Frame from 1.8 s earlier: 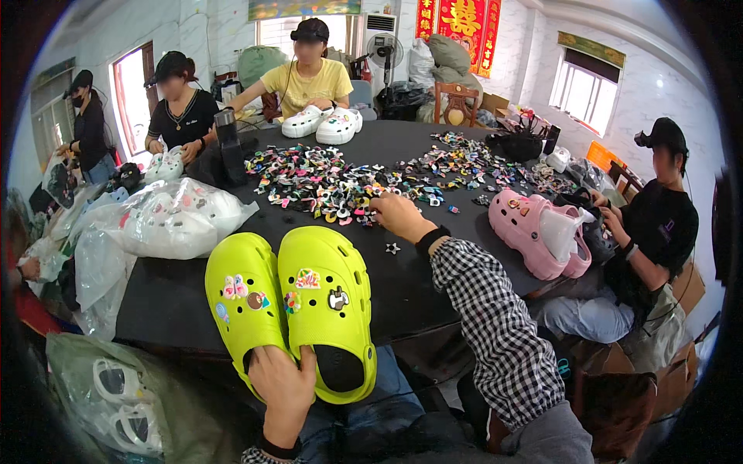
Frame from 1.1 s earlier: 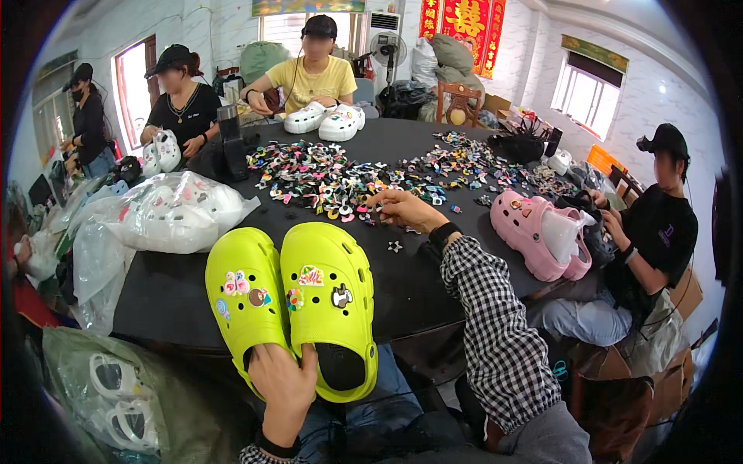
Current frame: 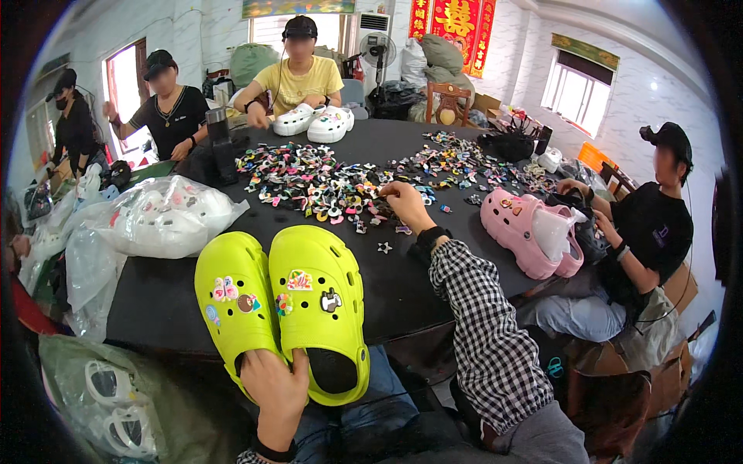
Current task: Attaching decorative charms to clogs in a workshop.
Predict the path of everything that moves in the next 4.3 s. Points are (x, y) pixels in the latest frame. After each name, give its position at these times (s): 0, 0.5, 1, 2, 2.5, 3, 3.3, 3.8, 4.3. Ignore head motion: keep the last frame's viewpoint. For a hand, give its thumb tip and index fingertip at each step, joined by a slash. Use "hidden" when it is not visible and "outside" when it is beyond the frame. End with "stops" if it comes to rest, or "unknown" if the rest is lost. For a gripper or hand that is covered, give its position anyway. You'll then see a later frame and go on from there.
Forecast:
right hand: (388, 197)/(381, 193) (387, 207)/(386, 202) (370, 206)/(375, 208) (367, 213)/(365, 208) (393, 202)/(389, 202) (386, 208)/(387, 207) (377, 212)/(379, 208) (388, 203)/(380, 204) (401, 197)/(395, 196)

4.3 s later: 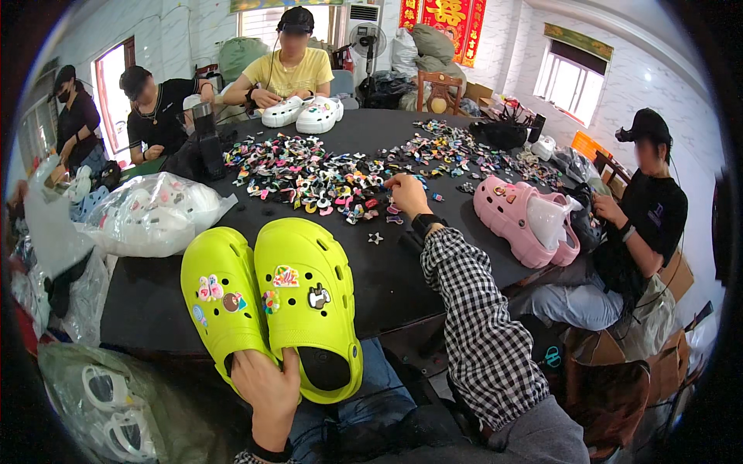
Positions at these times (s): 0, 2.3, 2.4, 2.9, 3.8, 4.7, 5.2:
round red charm: (371, 203) (379, 191) (382, 189) (370, 203) (365, 209) (364, 204) (323, 242)
left hand: (285, 350)/(247, 331) (290, 350)/(252, 332) (290, 349)/(252, 331) (287, 341)/(257, 330) (290, 321)/(262, 308) (285, 328)/(255, 317) (290, 323)/(260, 311)
right hand: (391, 186)/(385, 186) (382, 191)/(377, 192) (382, 187)/(375, 185) (385, 200)/(372, 197) (370, 215)/(366, 210) (361, 206)/(359, 202) (324, 243)/(321, 236)

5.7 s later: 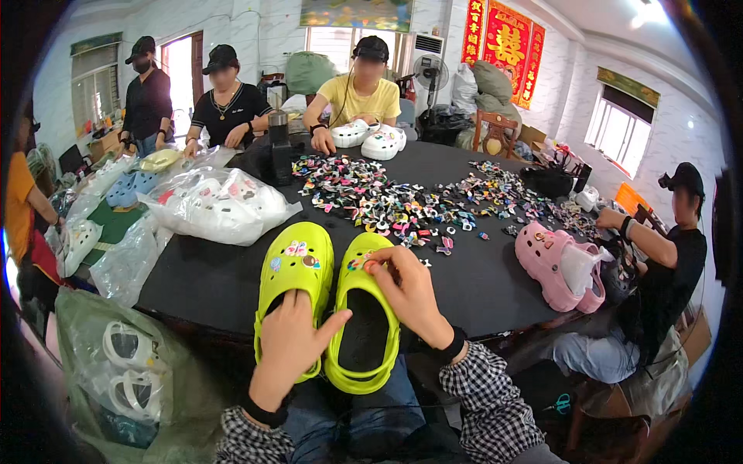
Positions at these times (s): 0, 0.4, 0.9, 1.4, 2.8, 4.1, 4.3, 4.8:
round red charm: (370, 266) (374, 266) (374, 270) (372, 283) (375, 300) (377, 308) (376, 309) (371, 317)
left hand: (342, 314)/(309, 298) (310, 302)/(296, 289) (361, 354)/(351, 308) (344, 299)/(365, 286) (366, 328)/(370, 307) (383, 337)/(389, 322) (383, 338)/(388, 322) (384, 335)/(379, 318)
right hand: (371, 268)/(375, 262) (374, 268)/(378, 263) (379, 268)/(379, 264) (375, 285)/(380, 271) (380, 304)/(380, 292) (381, 312)/(374, 244) (379, 311)/(371, 245) (380, 317)/(368, 247)

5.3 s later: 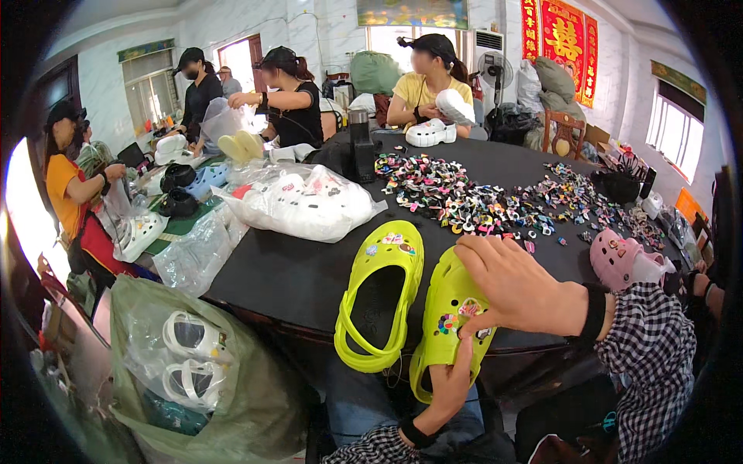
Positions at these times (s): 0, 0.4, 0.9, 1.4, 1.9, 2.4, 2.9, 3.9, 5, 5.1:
lime green clog with lettering charm: (455, 321) (462, 322) (450, 325) (453, 326) (446, 323) (453, 318) (463, 318) (475, 308) stops
left hand: (469, 341)/(463, 323) (469, 342)/(462, 325) (468, 339)/(458, 322) (465, 340)/(451, 324) (471, 335)/(465, 319) (481, 351)/(471, 303) (351, 317)/(366, 283) (381, 273)/(388, 264) (384, 299)/(389, 286) (385, 299)/(390, 285)
right hand: (472, 329)/(465, 253) (479, 329)/(463, 262) (474, 328)/(446, 263) (457, 327)/(438, 303) (464, 316)/(442, 295) (469, 279)/(445, 260) (466, 270)/(448, 251) (477, 292)/(465, 266) (436, 279)/(423, 267) (433, 281)/(421, 269)

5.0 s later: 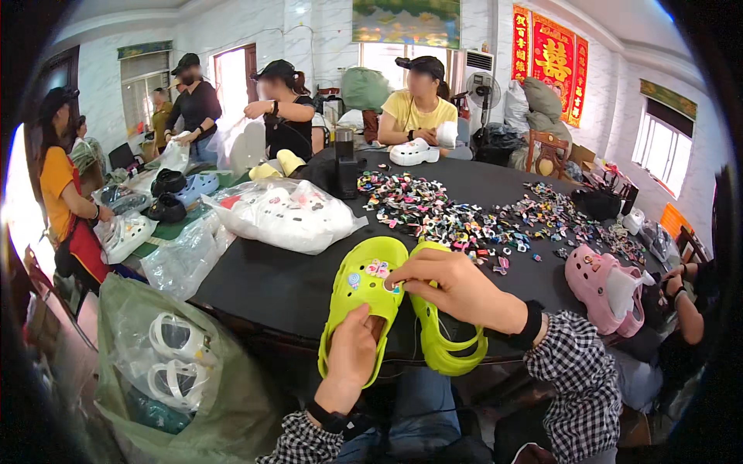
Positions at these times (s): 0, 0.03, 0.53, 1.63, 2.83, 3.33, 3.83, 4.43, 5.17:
lime green clog with bunny charm: (363, 307) (364, 308) (366, 307) (369, 313) (377, 317) (379, 319) (378, 323) (360, 315) (351, 310)
dark charm with purple trim: hidden hidden hidden (396, 297) (414, 308) (412, 310) (410, 313) (373, 300) (360, 299)
left hand: (363, 307)/(368, 296) (364, 308)/(370, 295) (371, 311)/(371, 296) (391, 324)/(383, 304) (412, 334)/(403, 315) (411, 335)/(404, 318) (408, 337)/(404, 322) (368, 329)/(365, 309) (352, 324)/(354, 307)
right hand: (410, 289)/(398, 278) (407, 291)/(396, 279) (372, 294)/(364, 287) (405, 298)/(399, 290) (424, 308)/(423, 298) (422, 315)/(413, 293) (418, 310)/(376, 252) (402, 307)/(389, 243) (434, 377)/(438, 344)

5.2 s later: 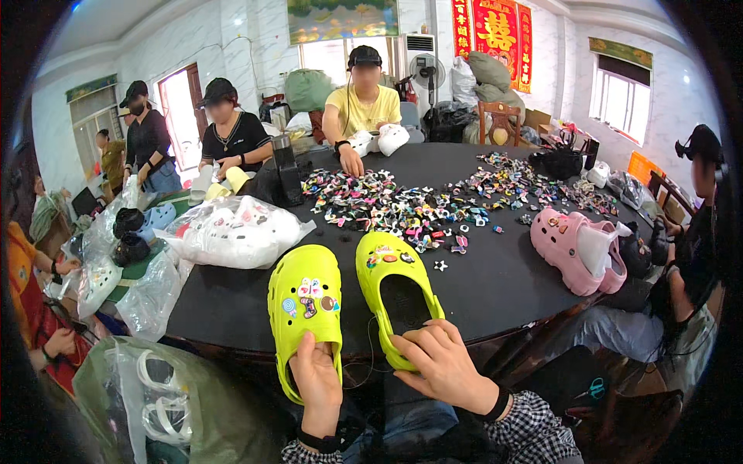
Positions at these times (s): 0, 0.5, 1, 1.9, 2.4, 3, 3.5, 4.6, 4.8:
lime green clog with bunny charm: (306, 319) (315, 317) (319, 311) (314, 319) (323, 317) (323, 310) (322, 311) (354, 333) (362, 335)
dark charm with purple trim: (309, 307) (314, 302) (310, 288) (310, 286) (316, 280) (319, 264) (316, 266) (334, 291) (332, 282)
left hand: (306, 334)/(306, 316) (311, 332)/(315, 313) (304, 315)/(318, 299) (331, 351)/(331, 320) (370, 387)/(304, 359) (359, 363)/(302, 334) (400, 379)/(340, 359) (416, 397)/(390, 389) (396, 410)/(365, 395)
right hand: (401, 374)/(395, 340) (404, 378)/(396, 354) (406, 380)/(376, 368) (381, 368)/(359, 355) (382, 365)/(362, 350) (372, 363)/(364, 350) (368, 360)/(364, 347) (422, 339)/(433, 317) (424, 326)/(438, 311)

